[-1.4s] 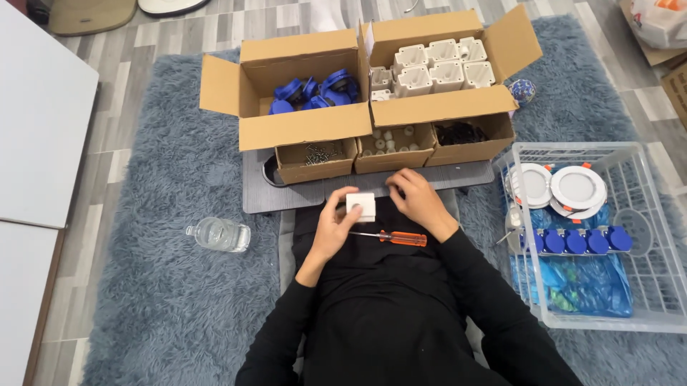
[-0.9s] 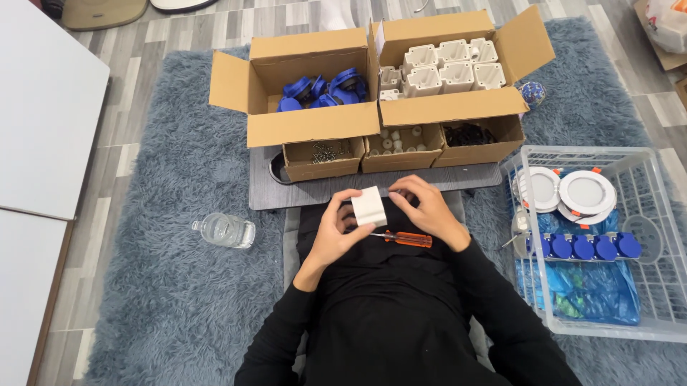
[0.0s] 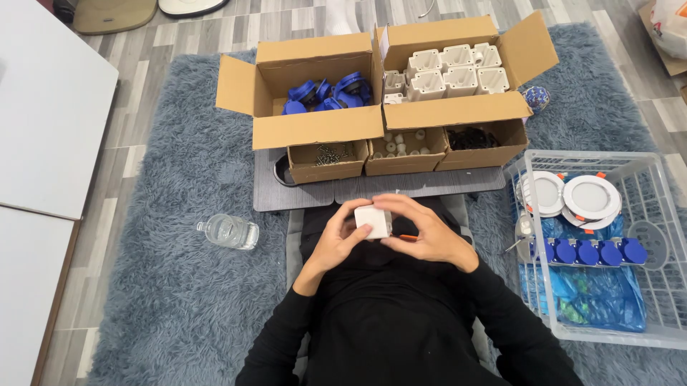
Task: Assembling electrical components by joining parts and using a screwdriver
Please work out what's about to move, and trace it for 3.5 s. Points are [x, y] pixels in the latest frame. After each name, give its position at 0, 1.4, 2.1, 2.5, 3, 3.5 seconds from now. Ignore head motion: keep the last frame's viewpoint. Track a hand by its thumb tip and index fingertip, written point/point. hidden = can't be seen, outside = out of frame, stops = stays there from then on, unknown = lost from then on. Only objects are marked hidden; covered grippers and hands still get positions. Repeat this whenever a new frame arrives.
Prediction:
white plastic housing: [372, 222] [379, 213] [378, 213] [425, 65] [389, 57] [392, 63]
orange-handled screwdriver: [401, 237] [401, 237] [401, 237] [401, 237] [373, 237] [376, 238]
left hand: [369, 228]/[369, 203] [379, 237]/[371, 200] [366, 220]/[370, 199] [374, 232]/[374, 211] [376, 243]/[374, 228] [377, 241]/[376, 228]
right hand: [381, 242]/[372, 204] [388, 227]/[381, 192] [384, 231]/[380, 192] [428, 78]/[444, 40] [387, 64]/[398, 39] [395, 74]/[404, 56]

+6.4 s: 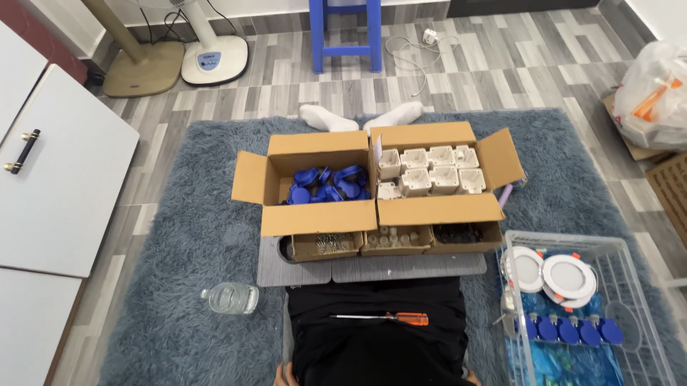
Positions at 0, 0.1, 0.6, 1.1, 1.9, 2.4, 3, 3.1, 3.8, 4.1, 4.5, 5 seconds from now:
white socket with blue cap: [526, 329] [526, 329] [526, 329] [526, 329] [526, 329] [526, 329] [526, 329] [526, 329] [538, 330] [542, 338] [537, 336] [415, 330]

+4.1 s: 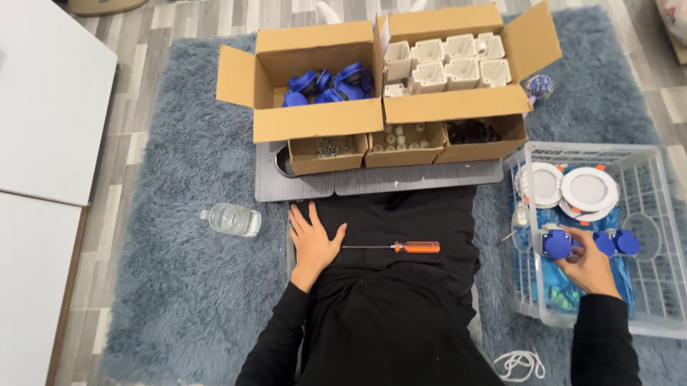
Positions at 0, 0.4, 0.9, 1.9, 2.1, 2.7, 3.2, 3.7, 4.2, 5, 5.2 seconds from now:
white socket with blue cap: [556, 243] [552, 241] [423, 230] [358, 172] [365, 174] [373, 181] stops
left hand: [344, 223]/[309, 202] [342, 228]/[308, 205] [391, 240]/[388, 203] [356, 188]/[347, 163] [362, 190]/[358, 164] [366, 181]/[372, 169] [378, 180]/[362, 178] [368, 181]/[369, 173] [367, 184]/[372, 171] [363, 186]/[365, 170] [368, 182]/[367, 172]
right hand: [555, 260]/[565, 226] [551, 262]/[566, 230] [425, 252]/[430, 207] [406, 188]/[406, 175] [421, 185]/[426, 171] [368, 195]/[375, 162] stops

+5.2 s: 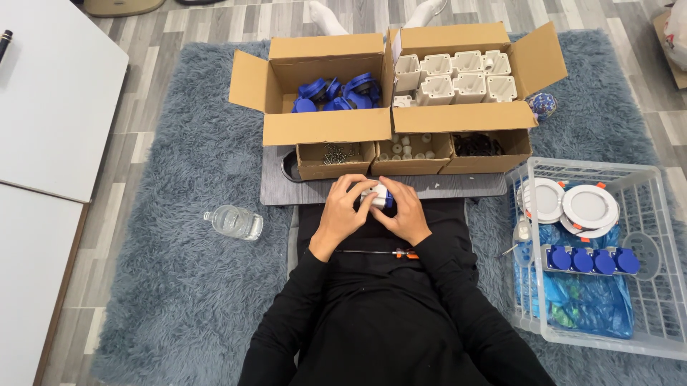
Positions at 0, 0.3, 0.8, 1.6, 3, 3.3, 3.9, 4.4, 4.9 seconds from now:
orange-handled screwdriver: [389, 253] [389, 253] [389, 253] [389, 253] [411, 240] [448, 215] stops
left hand: [375, 192]/[375, 182] [375, 194]/[380, 184] [374, 192]/[375, 185] [400, 172]/[386, 167] [396, 241]/[397, 230] [380, 198]/[383, 181] stops
right hand: [369, 207]/[380, 175] [369, 208]/[379, 176] [369, 210]/[376, 177] [370, 208]/[380, 180] [426, 244]/[423, 232] [487, 216]/[482, 209] [486, 211]/[482, 206] [482, 208]/[475, 205] [475, 212]/[467, 204]

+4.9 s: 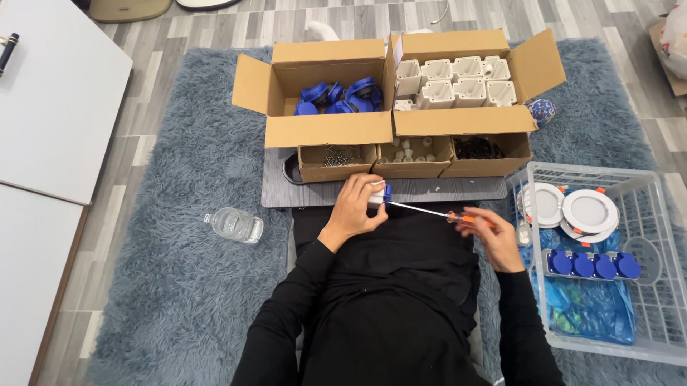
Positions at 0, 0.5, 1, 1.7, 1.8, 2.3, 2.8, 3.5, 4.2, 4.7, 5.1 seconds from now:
left hand: [384, 204]/[384, 185] [380, 204]/[383, 185] [382, 204]/[384, 186] [384, 203]/[384, 187] [385, 203]/[384, 187] [385, 202]/[384, 186] [386, 203]/[384, 186] [385, 200]/[382, 184] [364, 171]/[365, 169] [385, 205]/[381, 182] [380, 206]/[383, 181]
right hand: [474, 217]/[467, 209] [467, 218]/[467, 206] [471, 219]/[472, 207] [469, 220]/[468, 211] [476, 211]/[466, 208] [469, 222]/[471, 211] [475, 217]/[472, 210] [479, 217]/[472, 212] [490, 215]/[481, 209] [488, 216]/[483, 204] [490, 211]/[482, 203]

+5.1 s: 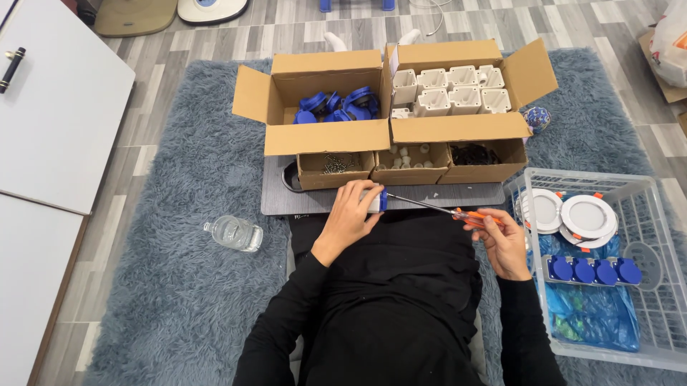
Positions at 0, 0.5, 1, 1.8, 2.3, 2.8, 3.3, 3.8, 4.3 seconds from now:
orange-handled screwdriver: [448, 211] [445, 217] [443, 218] [443, 218] [442, 219] stops
left hand: [379, 213]/[382, 187] [386, 220]/[382, 204] stops
right hand: [488, 217]/[480, 209] [485, 216]/[477, 211] [482, 216]/[474, 211] [479, 215]/[470, 212] [467, 225]/[466, 214] stops

